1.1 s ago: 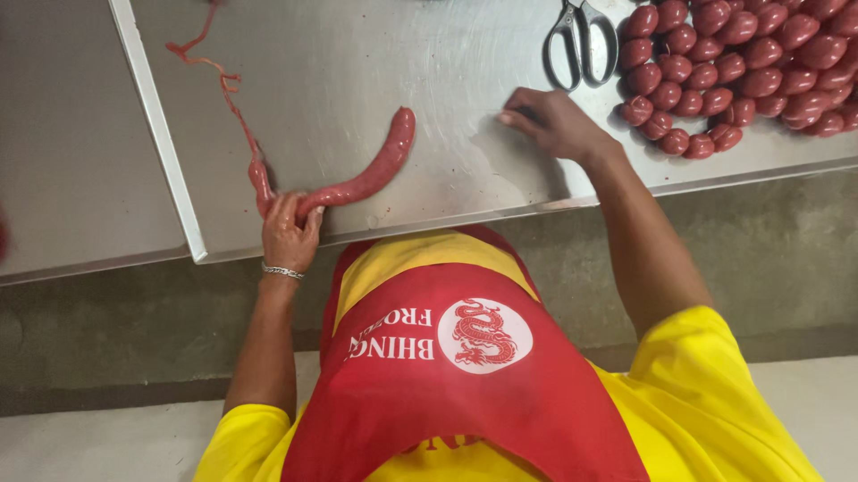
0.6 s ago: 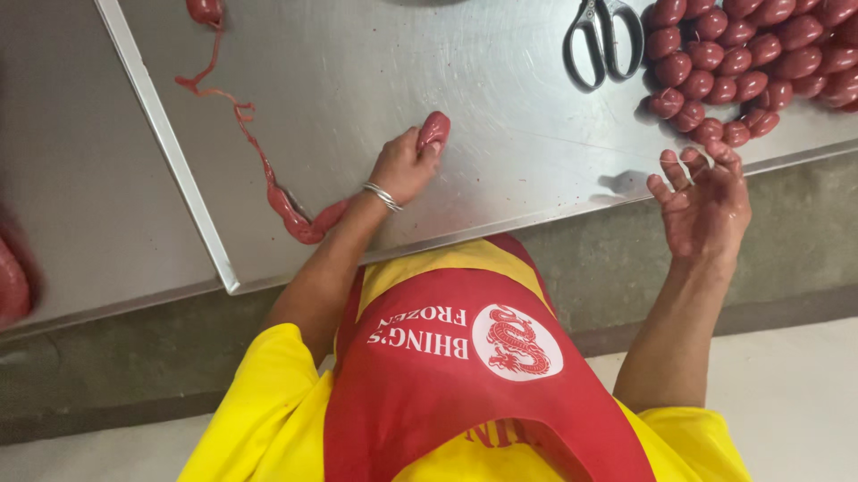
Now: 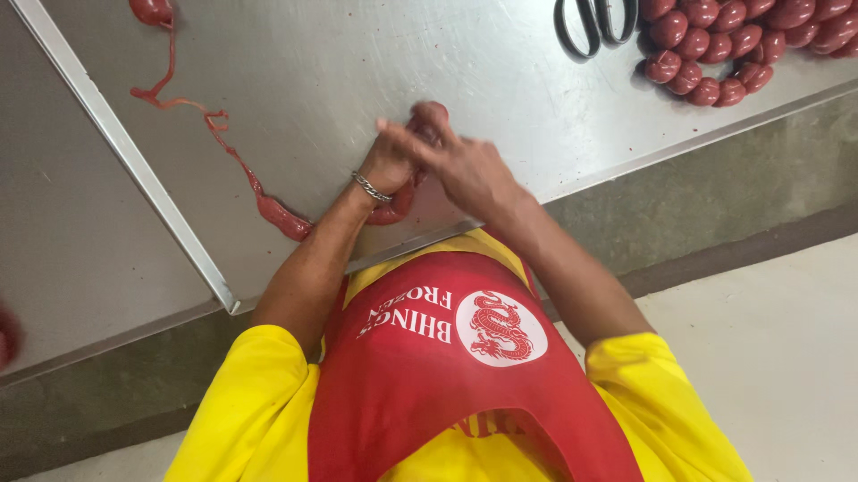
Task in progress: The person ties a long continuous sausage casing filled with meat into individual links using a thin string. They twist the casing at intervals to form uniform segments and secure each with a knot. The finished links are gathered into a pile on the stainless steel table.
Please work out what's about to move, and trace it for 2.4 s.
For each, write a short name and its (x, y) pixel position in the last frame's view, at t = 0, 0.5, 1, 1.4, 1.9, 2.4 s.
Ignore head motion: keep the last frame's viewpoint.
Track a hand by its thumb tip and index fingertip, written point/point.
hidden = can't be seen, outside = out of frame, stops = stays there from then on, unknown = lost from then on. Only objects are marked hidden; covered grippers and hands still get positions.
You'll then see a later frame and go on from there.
long red sausage in casing: (389, 212) (391, 216) (374, 205) (385, 220) (393, 228) (397, 226)
thin white string: hidden (654, 178) (613, 231) (606, 204) (592, 154) (602, 193)
left hand: (434, 123)/(436, 144) (432, 132)/(440, 156) (416, 149)/(437, 138) (428, 138)/(429, 156) (421, 132)/(430, 158) (424, 124)/(435, 154)
right hand: (451, 159)/(407, 116) (621, 238)/(609, 223) (612, 241)/(605, 246) (506, 98)/(482, 48) (556, 206)/(567, 172) (551, 174)/(572, 136)

